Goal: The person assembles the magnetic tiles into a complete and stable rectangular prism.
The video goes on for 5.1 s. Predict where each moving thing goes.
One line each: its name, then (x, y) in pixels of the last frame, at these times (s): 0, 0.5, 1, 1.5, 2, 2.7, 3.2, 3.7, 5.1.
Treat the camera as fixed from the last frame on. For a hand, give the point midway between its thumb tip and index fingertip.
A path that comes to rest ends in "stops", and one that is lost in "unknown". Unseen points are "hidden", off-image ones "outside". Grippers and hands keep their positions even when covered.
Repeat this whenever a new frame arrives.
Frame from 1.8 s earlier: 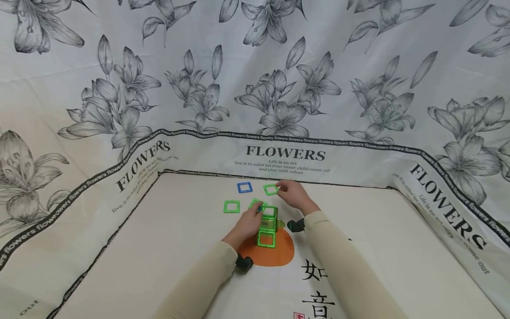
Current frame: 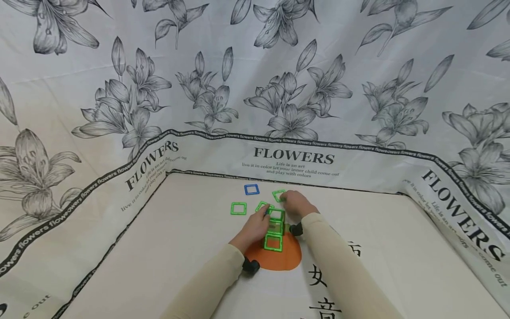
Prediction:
green square magnetic tile: (280, 195) (284, 202) (287, 205) (289, 209) (293, 212) (299, 217) (299, 219) (297, 227) (291, 238)
right hand: (290, 200) (295, 206) (297, 209) (298, 211) (299, 213) (306, 219) (304, 218) (304, 222) (296, 231)

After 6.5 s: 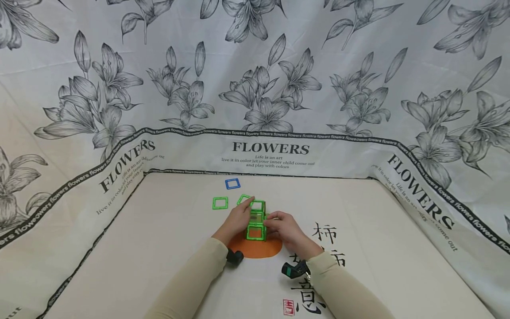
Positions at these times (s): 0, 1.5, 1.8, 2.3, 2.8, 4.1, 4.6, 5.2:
right hand: (272, 220) (269, 215) (270, 215) (272, 211) (272, 208) (272, 209) (271, 210) (273, 204)

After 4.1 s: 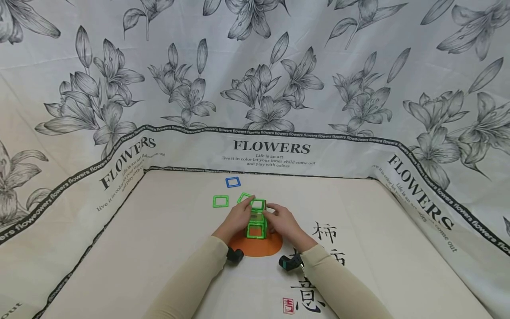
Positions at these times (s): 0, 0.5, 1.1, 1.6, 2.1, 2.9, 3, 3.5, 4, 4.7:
green, red and blue magnetic tile structure: (257, 219) (258, 219) (257, 219) (256, 219) (258, 218) (262, 214) (263, 214) stops
green square magnetic tile: (266, 229) (267, 229) (266, 228) (265, 227) (265, 227) (262, 224) (263, 224) (260, 224) (258, 221) (258, 219)
right hand: (272, 207) (272, 209) (273, 202) (267, 197) (269, 198) (281, 199) (282, 199) (287, 201) stops

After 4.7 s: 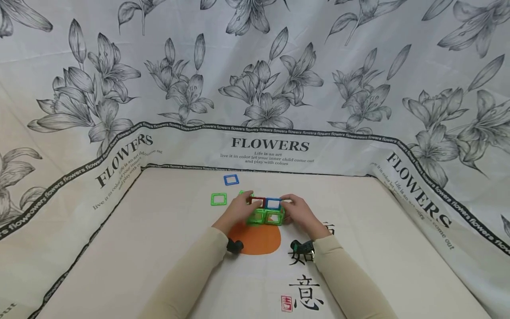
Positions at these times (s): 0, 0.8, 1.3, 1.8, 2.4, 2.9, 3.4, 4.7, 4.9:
left hand: (265, 196) (268, 198) (267, 199) (267, 199) (265, 197) (257, 192) (246, 191) (232, 198) (233, 198)

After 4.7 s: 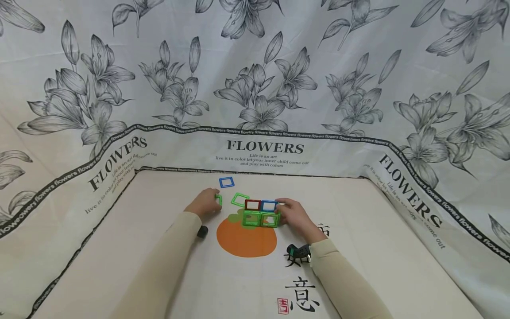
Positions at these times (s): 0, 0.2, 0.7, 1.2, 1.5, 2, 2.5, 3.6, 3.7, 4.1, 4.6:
green square magnetic tile: (218, 200) (218, 200) (216, 203) (216, 203) (218, 202) (222, 201) (227, 205) (237, 209) (238, 209) stops
left hand: (227, 200) (228, 201) (226, 202) (227, 200) (229, 199) (233, 198) (239, 200) (248, 204) (248, 203) (249, 204) (252, 206)

